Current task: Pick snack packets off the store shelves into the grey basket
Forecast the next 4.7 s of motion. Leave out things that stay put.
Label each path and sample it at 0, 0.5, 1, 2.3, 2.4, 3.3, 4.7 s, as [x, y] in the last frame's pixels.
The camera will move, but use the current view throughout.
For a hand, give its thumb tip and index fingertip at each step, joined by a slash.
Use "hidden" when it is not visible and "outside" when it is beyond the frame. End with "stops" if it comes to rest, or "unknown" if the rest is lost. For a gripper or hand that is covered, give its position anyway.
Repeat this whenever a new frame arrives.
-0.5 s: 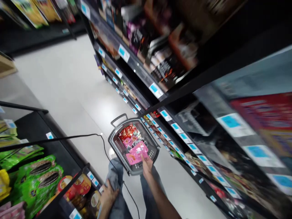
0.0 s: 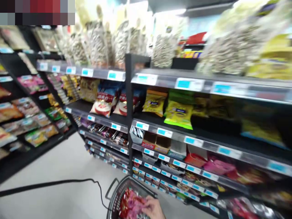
bunch of pink snack packets: [135, 204] outside outside outside outside outside outside
right hand: [142, 213]/[146, 212] outside outside outside outside outside outside

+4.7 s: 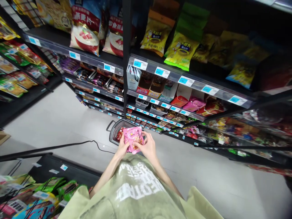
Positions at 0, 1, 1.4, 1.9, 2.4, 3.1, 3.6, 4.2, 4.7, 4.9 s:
bunch of pink snack packets: [133, 139] [122, 142] [123, 141] [123, 139] [115, 146] [118, 144] [112, 149] [121, 139] [116, 141] [117, 140]
left hand: [132, 140]/[129, 131] [123, 142]/[117, 138] [123, 141]/[118, 138] [124, 135]/[123, 132] [112, 142]/[113, 141] [113, 141]/[115, 141] [107, 147]/[109, 144] [118, 136]/[120, 136] [112, 140]/[113, 138] [113, 138]/[113, 136]
right hand: [135, 143]/[141, 133] [143, 118]/[145, 116] [137, 116]/[136, 117] [139, 136]/[139, 135] [136, 133]/[136, 131] [142, 135]/[144, 134] [141, 106]/[141, 107] [124, 142]/[123, 143] [119, 145]/[120, 147] [120, 143]/[120, 144]

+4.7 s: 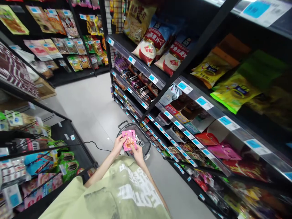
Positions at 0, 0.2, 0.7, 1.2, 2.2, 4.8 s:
bunch of pink snack packets: [129, 140] [130, 140] [119, 142] [118, 143] [135, 142] hidden
left hand: [127, 137]/[127, 136] [128, 136]/[128, 134] [125, 134]/[124, 136] [121, 134]/[123, 137] [132, 136]/[131, 135] [124, 151]/[125, 152]
right hand: [130, 145]/[129, 147] [132, 144]/[130, 145] [118, 157]/[116, 153] [118, 159]/[114, 157] [137, 146]/[135, 145] unknown

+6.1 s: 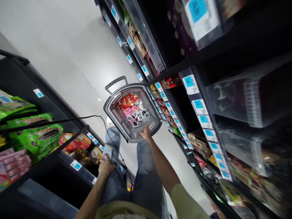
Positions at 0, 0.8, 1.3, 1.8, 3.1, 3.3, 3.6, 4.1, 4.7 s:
left hand: [116, 164]/[107, 157] [106, 143]/[100, 141] [106, 142]/[101, 140] [109, 144]/[103, 143] unknown
right hand: [139, 132]/[143, 124] [136, 120]/[141, 116] [137, 120]/[139, 119] [137, 120]/[139, 119] unknown

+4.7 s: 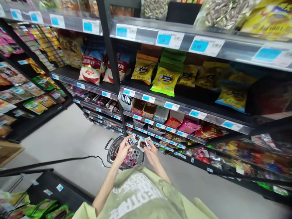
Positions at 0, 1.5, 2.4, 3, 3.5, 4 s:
bunch of black-and-white snack packets: [132, 141] [118, 155] [98, 170] [106, 183] [111, 187] [109, 181]
left hand: [131, 146]/[133, 136] [119, 155]/[121, 150] [100, 172]/[104, 166] [109, 178]/[105, 178] [113, 181]/[110, 182] [112, 177]/[111, 176]
right hand: [145, 147]/[146, 140] [117, 161]/[116, 157] [119, 142]/[119, 139] unknown

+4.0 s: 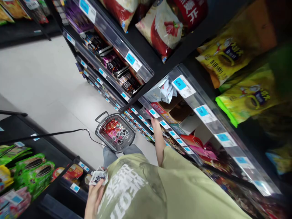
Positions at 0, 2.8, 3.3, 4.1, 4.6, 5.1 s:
bunch of black-and-white snack packets: [99, 178] [146, 174] [146, 176] [145, 172] [125, 165] [98, 169]
left hand: [104, 177]/[101, 168] [151, 180]/[146, 167] [151, 181]/[146, 170] [152, 178]/[147, 165] [128, 170]/[126, 161] [104, 169]/[104, 164]

